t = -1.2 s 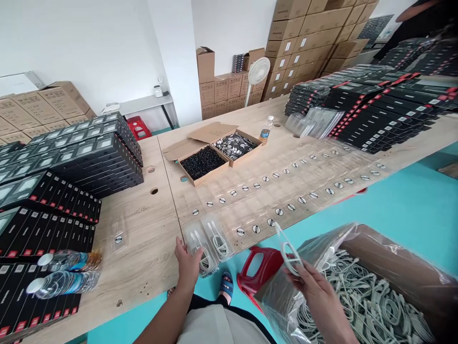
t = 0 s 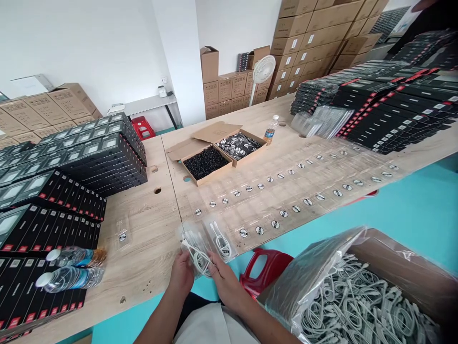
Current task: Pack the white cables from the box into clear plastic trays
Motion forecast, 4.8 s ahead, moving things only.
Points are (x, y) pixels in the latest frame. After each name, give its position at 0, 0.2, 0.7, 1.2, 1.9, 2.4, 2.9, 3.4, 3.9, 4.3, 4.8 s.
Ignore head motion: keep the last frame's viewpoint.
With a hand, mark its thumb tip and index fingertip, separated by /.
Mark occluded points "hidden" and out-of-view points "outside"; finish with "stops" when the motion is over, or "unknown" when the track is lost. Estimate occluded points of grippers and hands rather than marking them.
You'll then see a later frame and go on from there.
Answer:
coiled white cable: (200, 259) (196, 259) (218, 241) (194, 240) (133, 232) (127, 228) (132, 221) (133, 227) (130, 237) (138, 231) (147, 224)
clear plastic tray with white cable: (195, 247) (186, 244) (182, 261) stops
left hand: (193, 248)/(192, 242) (188, 249)/(186, 240) (179, 258)/(176, 256) unknown
right hand: (207, 262)/(202, 252) (204, 263)/(198, 252) (218, 247)/(217, 259) (195, 245)/(199, 259) (136, 219)/(141, 226) (135, 208)/(133, 216) (137, 222)/(137, 231) (139, 220)/(138, 216) (127, 225)/(130, 230) (135, 217)/(140, 216) (141, 216)/(146, 217)

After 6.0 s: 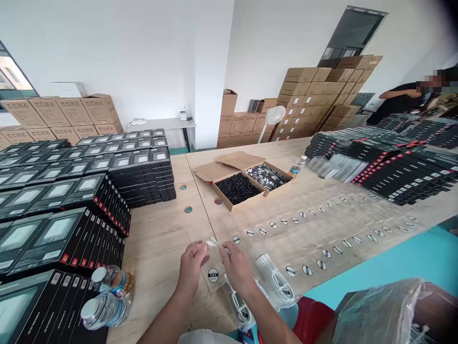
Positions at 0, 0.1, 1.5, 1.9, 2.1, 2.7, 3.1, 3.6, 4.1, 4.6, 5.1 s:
coiled white cable: (219, 247) (215, 250) (206, 257) (208, 257) (206, 252) (210, 252) (205, 252) (203, 254) (208, 266) (209, 271) (209, 267)
clear plastic tray: (212, 266) (213, 268) (199, 246) (200, 246) (199, 244) (205, 244) (201, 246) (198, 250) (204, 260) (206, 265) (208, 261)
left hand: (204, 246)/(206, 248) (207, 247)/(208, 249) (199, 236)/(196, 239) (199, 234)/(196, 236) (198, 233)/(194, 235) (200, 232)/(198, 227) (205, 233)/(203, 233) (194, 228)/(192, 232) (206, 237)/(203, 238) (209, 242)/(206, 243) (207, 242)/(208, 238)
right hand: (219, 247)/(218, 252) (217, 249)/(215, 254) (202, 249)/(204, 258) (203, 249)/(203, 251) (205, 245)/(204, 249) (210, 237)/(209, 244) (210, 241)/(208, 248) (212, 258)/(212, 243) (210, 267)/(209, 260) (202, 266)/(201, 254) (203, 260)/(205, 252)

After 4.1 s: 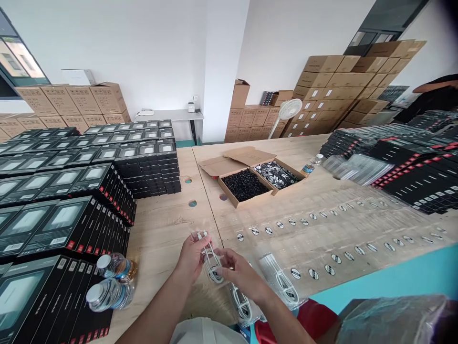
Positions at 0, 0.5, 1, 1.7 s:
coiled white cable: (213, 264) (214, 269) (215, 266) (215, 246)
clear plastic tray: (210, 260) (212, 264) (214, 262) (215, 246)
left hand: (213, 234)/(209, 235) (215, 239)/(212, 240) (214, 240)/(214, 236) (222, 260)/(208, 226)
right hand: (215, 266)/(214, 258) (206, 263)/(206, 250) (208, 258)/(210, 249) (218, 251)/(215, 245)

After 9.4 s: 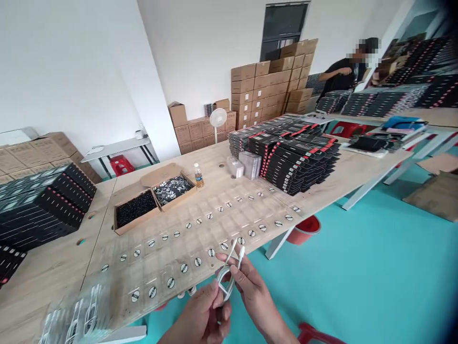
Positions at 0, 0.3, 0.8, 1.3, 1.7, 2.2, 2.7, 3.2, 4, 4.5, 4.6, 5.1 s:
coiled white cable: (228, 275) (179, 256) (171, 218) (171, 214) (170, 214) (170, 227) (184, 218) (196, 258) (188, 229) (178, 220) (178, 222) (180, 227)
clear plastic tray: hidden hidden hidden hidden (173, 248) (173, 248) (173, 248) (179, 253) (182, 226) (175, 221) stops
left hand: (215, 276)/(217, 303) (173, 252)/(179, 270) (171, 225)/(176, 238) (160, 215)/(163, 232) (165, 214)/(166, 228) (168, 224)/(169, 238) (158, 235)/(168, 235) (179, 248)/(180, 253) (177, 217)/(179, 220) (171, 210)/(173, 212) (171, 210)/(171, 207) (169, 214)/(169, 214)
right hand: (232, 262)/(232, 239) (177, 242)/(182, 234) (171, 203)/(176, 209) (170, 209)/(173, 216) (177, 204)/(176, 200) (168, 211)/(167, 216) (180, 213)/(181, 215) (196, 262)/(195, 264) (183, 221)/(185, 229) (172, 214)/(175, 219) (172, 214)/(176, 220) (174, 219)/(178, 223)

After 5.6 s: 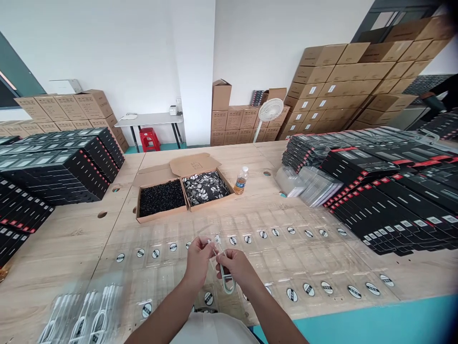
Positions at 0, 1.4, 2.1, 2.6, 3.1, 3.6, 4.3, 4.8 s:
coiled white cable: (225, 271) (225, 269) (222, 261) (220, 263) (218, 272) (221, 281) (222, 262) (224, 267)
clear plastic tray: (220, 261) (221, 262) (220, 258) (219, 261) (216, 269) (221, 275) (222, 258) (224, 260)
left hand: (215, 241)/(211, 243) (223, 240)/(218, 236) (213, 230)/(211, 233) (213, 231)/(210, 233) (219, 240)/(214, 242) (225, 244)/(217, 246) (226, 259)/(214, 221) (229, 262)/(229, 243)
right hand: (217, 256)/(221, 263) (227, 253)/(226, 260) (232, 272)/(231, 249) (230, 278)/(221, 269) (222, 283)/(219, 280) (219, 267)/(218, 264) (221, 261)/(212, 243) (233, 241)/(235, 226)

